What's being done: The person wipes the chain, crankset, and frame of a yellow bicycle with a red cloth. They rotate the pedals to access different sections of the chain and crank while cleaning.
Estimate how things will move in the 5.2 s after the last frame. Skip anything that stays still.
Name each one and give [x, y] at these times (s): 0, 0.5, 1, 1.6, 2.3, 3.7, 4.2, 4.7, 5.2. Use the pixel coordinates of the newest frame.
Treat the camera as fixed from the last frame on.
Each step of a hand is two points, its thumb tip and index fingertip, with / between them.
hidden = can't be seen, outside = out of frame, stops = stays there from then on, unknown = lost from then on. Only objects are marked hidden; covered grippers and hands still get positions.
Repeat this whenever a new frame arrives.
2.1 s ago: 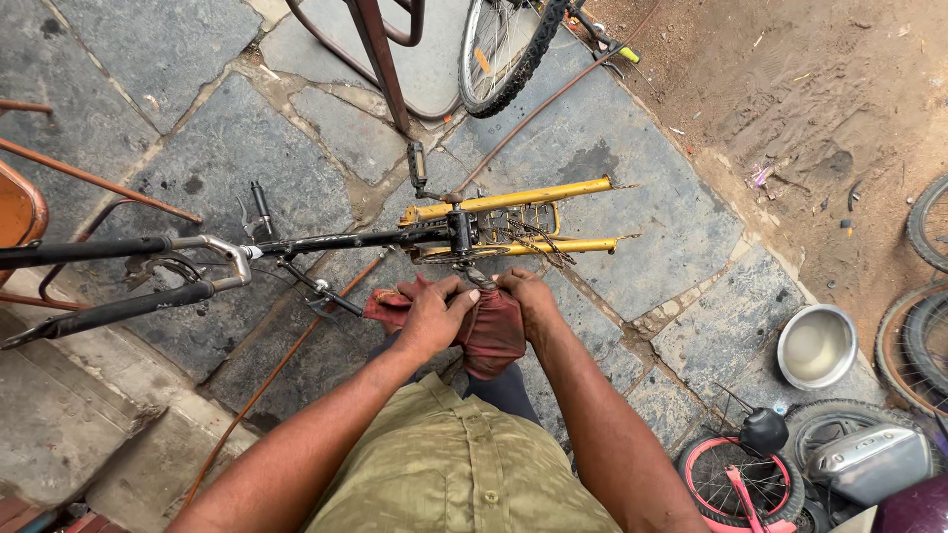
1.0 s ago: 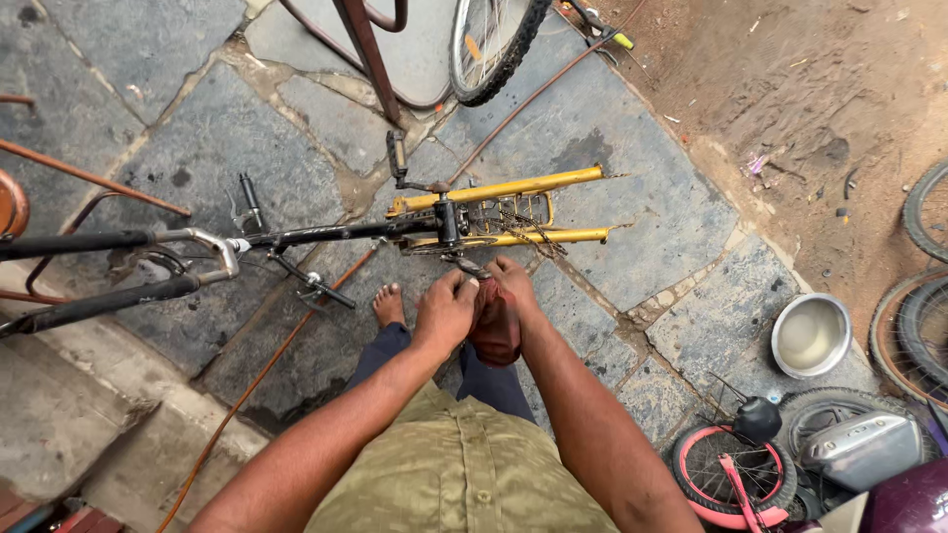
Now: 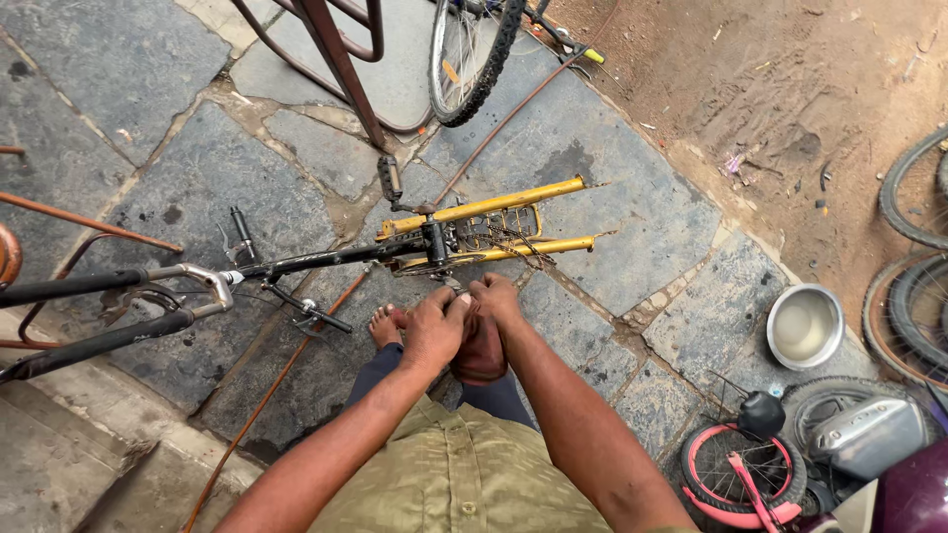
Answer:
red cloth: [480, 346] [414, 353] [247, 420] [345, 329] [414, 379] [431, 361] [417, 366] [426, 363] [415, 314]
black bicycle pedal and crank: [465, 299] [482, 332] [428, 331] [411, 342] [435, 339] [451, 337] [443, 340] [460, 339] [470, 332]
left hand: [465, 300]/[457, 308] [375, 334]/[370, 338] [334, 385]/[322, 368] [402, 345]/[394, 310] [437, 352]/[423, 321] [428, 330]/[433, 304] [426, 319]/[439, 310] [434, 311]/[444, 300] [468, 337]/[454, 306]
right hand: [476, 282]/[483, 290] [473, 362]/[490, 348] [424, 359]/[433, 332] [425, 327]/[430, 307] [442, 304]/[449, 302] [454, 300]/[453, 308] [453, 296]/[460, 299] [475, 280]/[476, 291] [483, 272]/[483, 281]

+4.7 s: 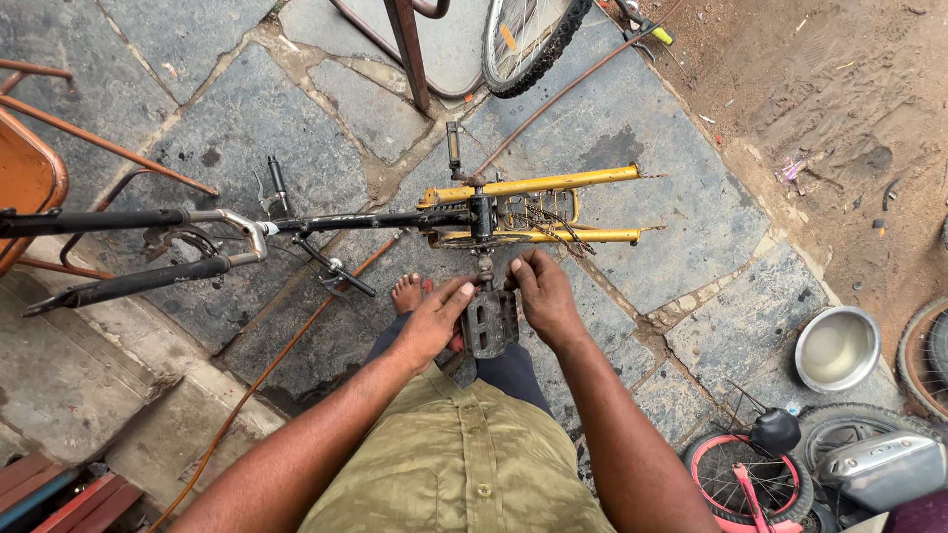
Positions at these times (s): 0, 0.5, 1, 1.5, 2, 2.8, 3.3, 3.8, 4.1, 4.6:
red cloth: [453, 341] [447, 290] [429, 278] [444, 274] [457, 271] [469, 316] [467, 316] [466, 317] [481, 354] [474, 351]
left hand: [468, 290]/[477, 279] [500, 320]/[487, 287] [480, 289]/[478, 281] [487, 282]/[499, 282] [489, 279]/[498, 279] [473, 280]/[476, 280] [463, 280]/[469, 287] [481, 296]/[480, 283] [487, 301]/[479, 284] [475, 298]/[477, 282]
right hand: [513, 263]/[512, 274] [526, 257]/[523, 265] [468, 286]/[478, 276] [523, 280]/[517, 274] [531, 274]/[529, 273] [478, 267]/[475, 257] [636, 278]/[659, 251] [495, 282]/[505, 279] [518, 262]/[528, 263] [602, 255]/[616, 260]

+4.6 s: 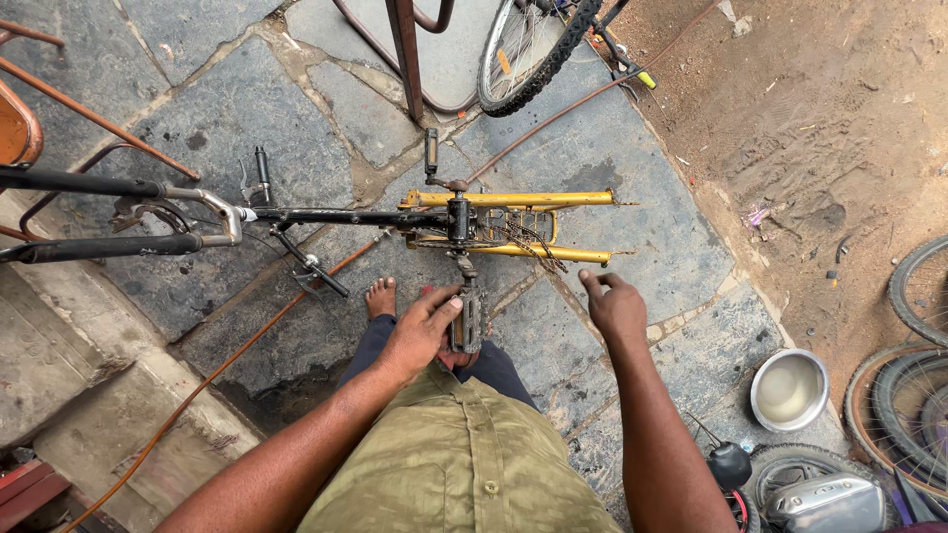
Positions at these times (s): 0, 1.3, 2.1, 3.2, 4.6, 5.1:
red cloth: [450, 355] hidden [391, 299] [462, 290] [555, 374] [675, 438]
black bicycle pedal and crank: [465, 321] [506, 309] [513, 302] [476, 316] [489, 297] [489, 297]
left hand: [458, 303]/[461, 288] [501, 296]/[499, 284] [395, 297]/[404, 289] [433, 297]/[462, 291] [546, 402]/[560, 366] [356, 414]/[344, 399]
right hand: [584, 276]/[596, 283] [497, 318]/[517, 309] [504, 317]/[524, 318] [473, 333]/[488, 322] [553, 389]/[542, 371] [655, 419]/[683, 406]

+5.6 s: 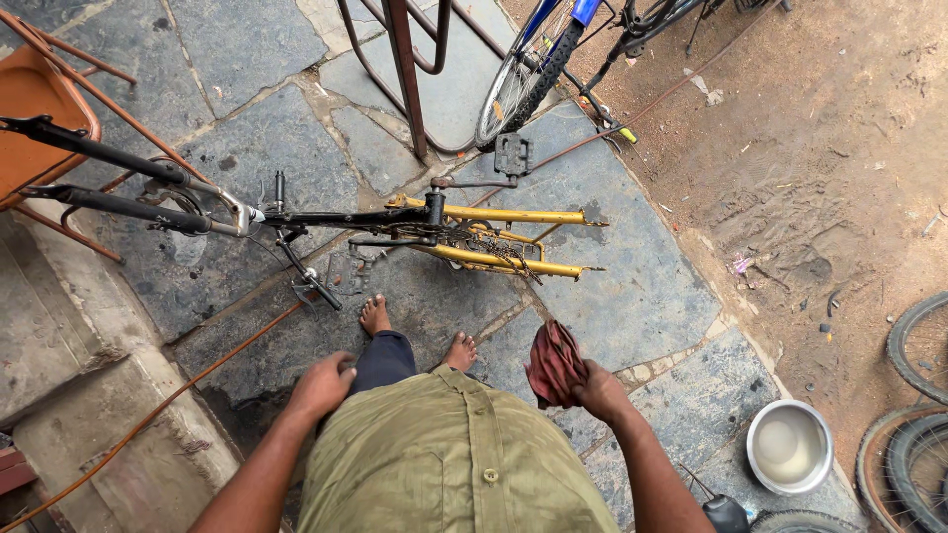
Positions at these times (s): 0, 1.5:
red cloth: [554, 364] [565, 256]
left hand: [351, 370]/[348, 356] [380, 360]/[373, 358]
right hand: [575, 386]/[579, 363] [598, 244]/[596, 248]

